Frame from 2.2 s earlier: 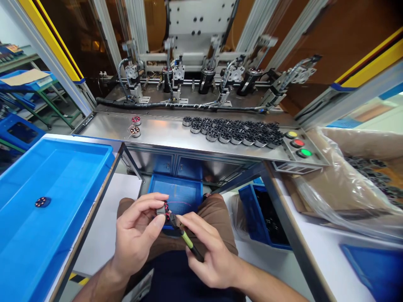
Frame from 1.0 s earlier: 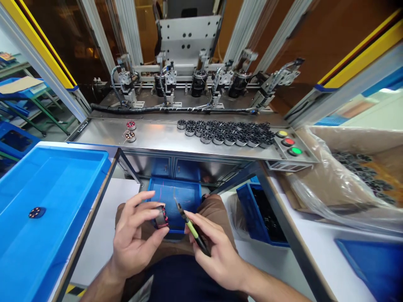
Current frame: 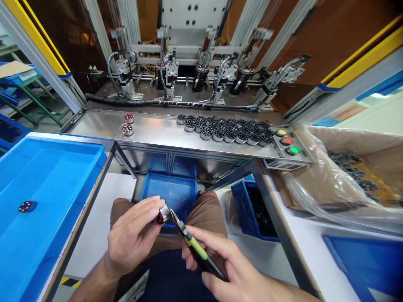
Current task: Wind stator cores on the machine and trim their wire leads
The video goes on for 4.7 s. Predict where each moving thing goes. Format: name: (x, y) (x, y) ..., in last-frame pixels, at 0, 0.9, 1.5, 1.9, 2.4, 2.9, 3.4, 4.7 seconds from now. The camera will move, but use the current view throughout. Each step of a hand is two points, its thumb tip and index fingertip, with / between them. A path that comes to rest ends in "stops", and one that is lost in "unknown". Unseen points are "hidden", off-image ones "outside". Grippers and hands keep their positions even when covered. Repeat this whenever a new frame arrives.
green and black cutting pliers: (194, 245) (195, 227) (188, 218) (166, 167) (152, 133) (148, 129) (146, 128) (154, 126)
red-wound stator core: (162, 215) (160, 212) (147, 211) (78, 230) (11, 230) (16, 219) stops
copper-wound stator core: (128, 129) (128, 129) (128, 129) (128, 129) (128, 129) (128, 129) (125, 133) (155, 211)
left hand: (157, 221)/(160, 211) (157, 222)/(153, 207) (146, 219)/(137, 198) (79, 231)/(71, 211) (20, 222)/(9, 222) (113, 131)/(111, 127) (130, 136)/(120, 121) (160, 220)/(135, 192)
right hand: (206, 275)/(183, 226) (198, 251)/(182, 215) (193, 237)/(177, 204) unknown

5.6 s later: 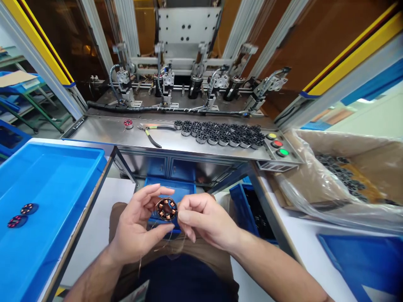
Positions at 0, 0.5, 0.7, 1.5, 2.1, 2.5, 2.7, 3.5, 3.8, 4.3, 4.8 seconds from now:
copper-wound stator core: (166, 210) (164, 210) (168, 212) (168, 218) (168, 218) (163, 215) (164, 218) (165, 220) (168, 221) (173, 220) (173, 213)
left hand: (169, 223)/(160, 188) (167, 222)/(155, 192) (167, 223)/(158, 194) (171, 224)/(169, 205) (172, 225)/(171, 206) (170, 221)/(166, 202) (169, 224)/(167, 204) (171, 228)/(169, 204) (176, 231)/(175, 206) (180, 236)/(179, 207) (185, 228)/(169, 201)
right hand: (178, 215)/(184, 224) (182, 232)/(185, 218) (173, 219)/(183, 217) (179, 215)/(182, 218) (184, 199)/(185, 210) (180, 216)/(184, 221) (179, 216)/(182, 221) (185, 227)/(179, 230) (182, 238)/(179, 214) (185, 232)/(181, 230) (188, 214)/(186, 220)

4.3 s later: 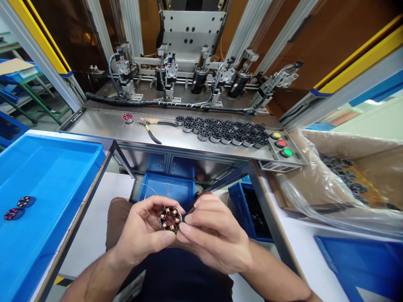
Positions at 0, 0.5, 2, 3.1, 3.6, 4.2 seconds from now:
copper-wound stator core: (170, 220) (171, 213) (176, 210) (176, 216) stops
left hand: (178, 237)/(177, 207) (182, 229)/(167, 200) (171, 222)/(174, 207) (169, 244)/(167, 197) (178, 219)/(184, 204) (173, 231)/(174, 203)
right hand: (183, 233)/(178, 231) (186, 214)/(184, 220) (193, 212)/(189, 219) (191, 214)/(187, 219) (193, 231)/(198, 211) (191, 218)/(182, 221)

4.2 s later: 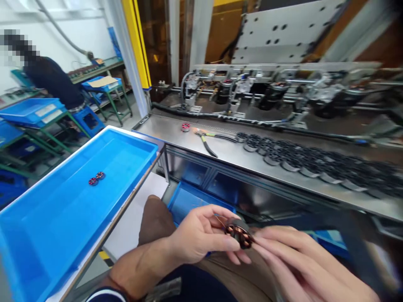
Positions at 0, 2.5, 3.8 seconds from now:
copper-wound stator core: (238, 233) (224, 233) (231, 223)
left hand: (240, 249)/(236, 220) (238, 287)/(220, 219) (224, 246)/(209, 187)
right hand: (261, 245)/(251, 243) (235, 230)/(230, 226) (224, 238)/(229, 213)

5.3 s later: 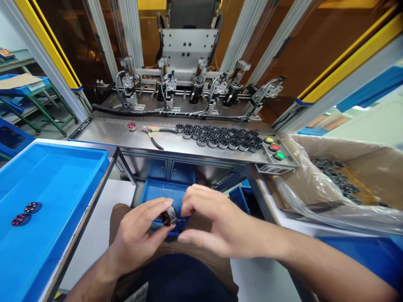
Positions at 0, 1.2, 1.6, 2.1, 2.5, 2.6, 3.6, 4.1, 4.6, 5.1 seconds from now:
green and black cutting pliers: (154, 133) (154, 133) (154, 133) (159, 135) (162, 137) (163, 143) (179, 238) stops
copper-wound stator core: (168, 216) (154, 222) (118, 217) (96, 230) (111, 223) (111, 221) (146, 205) (147, 206) (147, 210) (149, 212)
left hand: (169, 224)/(172, 205) (158, 230)/(160, 215) (123, 221)/(126, 204) (94, 235)/(109, 214) (110, 222)/(114, 213) (112, 217)/(114, 210) (150, 209)/(144, 193) (151, 212)/(146, 196) (145, 213)/(144, 204) (147, 219)/(148, 208)
right hand: (180, 231)/(188, 222) (165, 223)/(165, 232) (138, 152)/(138, 141) unknown

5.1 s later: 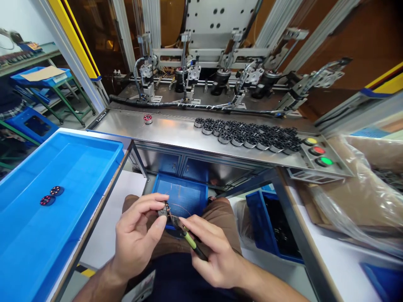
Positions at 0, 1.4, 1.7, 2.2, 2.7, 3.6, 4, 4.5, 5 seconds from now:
green and black cutting pliers: (189, 238) (206, 239) (203, 247) (199, 242) (199, 241) (180, 125) (174, 133) (157, 124) (159, 123)
copper-wound stator core: (164, 211) (168, 212) (169, 210) (169, 212) (168, 213) (51, 228) (36, 220) hidden hidden
left hand: (161, 217)/(164, 208) (165, 219)/(171, 207) (165, 217)/(171, 207) (164, 219)/(166, 209) (162, 220)/(164, 208) (63, 225)/(47, 216) (45, 215)/(33, 212) (117, 118)/(115, 113) (146, 118)/(140, 106)
right hand: (196, 252)/(178, 220) (213, 259)/(194, 220) (220, 277)/(201, 229) (209, 274)/(194, 228) (207, 272)/(186, 226) (176, 132)/(178, 121) (170, 136)/(172, 130) (157, 128)/(161, 122) (157, 127)/(160, 120)

